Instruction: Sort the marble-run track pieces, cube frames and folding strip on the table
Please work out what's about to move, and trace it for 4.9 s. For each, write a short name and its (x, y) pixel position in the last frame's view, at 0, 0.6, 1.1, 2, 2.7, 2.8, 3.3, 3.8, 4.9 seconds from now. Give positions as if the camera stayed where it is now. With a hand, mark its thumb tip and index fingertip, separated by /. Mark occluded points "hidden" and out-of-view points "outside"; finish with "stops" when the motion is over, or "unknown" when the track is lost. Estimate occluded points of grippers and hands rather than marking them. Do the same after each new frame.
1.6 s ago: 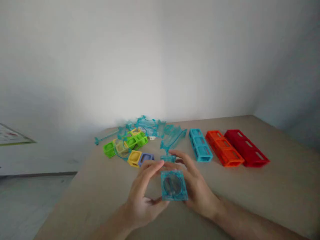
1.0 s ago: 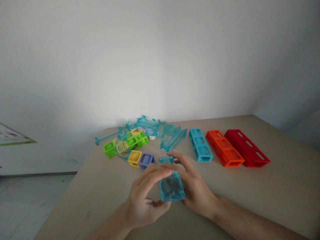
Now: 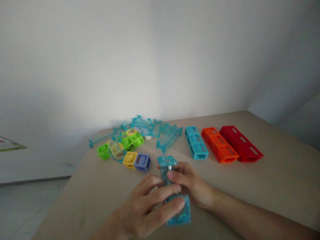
clear blue curved track half: (169, 185) (170, 189) (172, 194) (171, 195) (169, 186) (168, 186) (168, 190) (169, 192) (158, 159)
clear blue curved track half: (175, 185) (177, 189) (179, 192) (178, 196) (176, 187) (174, 186) (174, 187) (175, 190) (159, 164)
left hand: (169, 206)/(182, 203) (154, 208)/(160, 179) (155, 192)/(159, 167) (153, 195)/(158, 171) (158, 182)/(156, 159) (164, 185)/(157, 159) (169, 193)/(163, 166) (170, 197)/(165, 165) (153, 167)/(144, 154)
right hand: (169, 174)/(162, 173) (170, 177)/(160, 176) (171, 175)/(157, 175) (172, 185)/(160, 177) (169, 180)/(160, 173) (167, 186)/(160, 177) (167, 194)/(155, 172) (168, 191)/(158, 177) (169, 179)/(166, 154)

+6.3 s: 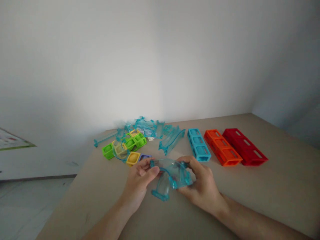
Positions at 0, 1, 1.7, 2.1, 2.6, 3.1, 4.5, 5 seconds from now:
clear blue curved track half: (165, 167) (160, 175) (168, 173) (168, 176) (168, 174) (169, 178) (170, 170) (169, 173)
clear blue curved track half: (168, 180) (175, 182) (177, 181) (176, 178) (176, 176) (177, 179) (177, 173) (176, 176)
left hand: (159, 167)/(160, 163) (158, 164)/(165, 180) (167, 176)/(167, 182) (170, 176)/(169, 182) (170, 176)/(166, 184) (172, 180)/(172, 185) (173, 185)/(167, 184) (173, 191)/(168, 177)
right hand: (178, 179)/(178, 166) (172, 164)/(173, 162) (171, 167)/(176, 168) (174, 165)/(178, 165) (175, 165)/(180, 165) (175, 166)/(180, 167) (177, 164)/(183, 168) (177, 174)/(182, 175)

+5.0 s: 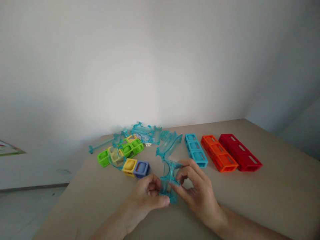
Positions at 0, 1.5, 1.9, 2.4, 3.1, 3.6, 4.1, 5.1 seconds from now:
clear blue curved track half: (166, 181) (159, 163) (158, 163) (160, 168) (170, 183) (177, 181) (194, 171) (206, 171)
clear blue curved track half: (173, 184) (164, 173) (166, 172) (162, 174) (172, 187) (179, 186) (195, 176) (206, 175)
clear blue curved track half: (115, 159) (115, 159) (115, 159) (115, 159) (115, 159) (115, 159) (115, 159) (128, 146)
long light blue frame: (196, 150) (196, 150) (196, 150) (196, 150) (196, 150) (198, 148) (200, 145) (195, 148)
long orange frame: (219, 153) (219, 153) (219, 153) (219, 153) (219, 153) (219, 153) (221, 150) (211, 151)
purple cube frame: (142, 169) (142, 169) (142, 169) (142, 169) (142, 169) (142, 169) (142, 169) (135, 173)
left hand: (170, 200)/(165, 186) (148, 168)/(144, 163) (146, 168)/(144, 165) (148, 169)/(146, 167) (170, 187)/(170, 179) (164, 192)/(168, 177) (164, 194)/(168, 180) (159, 189)/(164, 187)
right hand: (174, 182)/(179, 183) (177, 164)/(171, 171) (183, 160)/(175, 168) (174, 170)/(176, 172) (170, 190)/(167, 180) (186, 174)/(183, 174) (206, 163)/(192, 154) (127, 147)/(125, 139)

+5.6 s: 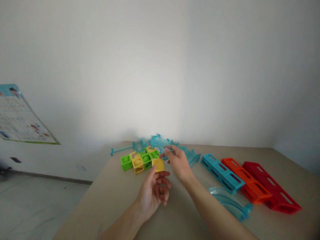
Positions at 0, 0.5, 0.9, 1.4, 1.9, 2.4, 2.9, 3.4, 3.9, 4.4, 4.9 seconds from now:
clear blue curved track half: (162, 153) (148, 174) (147, 174) (148, 176) (146, 175) (146, 175) (147, 173) stops
clear blue curved track half: hidden hidden hidden hidden hidden hidden hidden hidden hidden (149, 140) (153, 130)
purple cube frame: (159, 177) (160, 172) (161, 168) stops
left hand: (155, 165)/(169, 175) (146, 162)/(157, 164) (151, 162)/(151, 163) (149, 166)/(149, 169) (147, 165)/(147, 165) (147, 164)/(148, 166) (140, 162)/(150, 163) (137, 161)/(150, 163) (136, 160)/(150, 163) (135, 160)/(149, 161) (135, 160)/(150, 160)
right hand: (166, 148)/(162, 148) (154, 178)/(157, 188) (174, 160)/(172, 162) (142, 151)/(141, 149) unknown

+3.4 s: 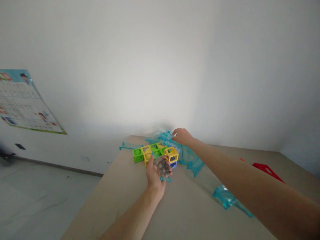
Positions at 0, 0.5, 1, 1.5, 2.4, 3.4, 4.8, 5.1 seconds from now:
clear blue curved track half: (162, 167) (162, 167) (163, 166) (163, 165) (167, 169) (187, 187) (181, 183) (181, 183)
clear blue curved track half: hidden hidden (159, 136) (166, 126) (186, 163) (203, 182) (199, 182) (199, 202)
left hand: (152, 154)/(165, 158) (152, 154)/(165, 157) (151, 154)/(164, 156) (151, 154)/(165, 154) (156, 154)/(173, 157) (188, 174)/(192, 176) (190, 181)/(188, 176) (186, 173)/(187, 165)
right hand: (171, 138)/(172, 135) (169, 138)/(169, 135) (161, 132)/(163, 130) (176, 124)/(176, 122) (191, 174)/(189, 162) (201, 191)/(197, 185) (213, 183)/(193, 191) (199, 191)/(191, 209)

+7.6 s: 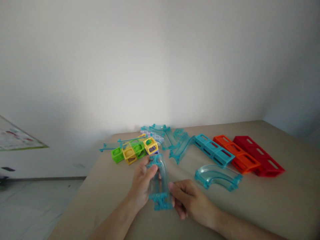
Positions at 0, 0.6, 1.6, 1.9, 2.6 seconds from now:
clear blue curved track half: (156, 180) (152, 173) (160, 185) (160, 176) (173, 190)
clear blue curved track half: (166, 183) (159, 177) (166, 190) (167, 179) (176, 197)
left hand: (158, 164)/(159, 162) (152, 158)/(150, 161) (162, 166)/(160, 168) (156, 162)/(155, 157) (155, 194)/(162, 184)
right hand: (168, 182)/(173, 206) (167, 194)/(167, 194) (172, 215)/(159, 188) (183, 207)/(165, 181) (188, 197)/(177, 175)

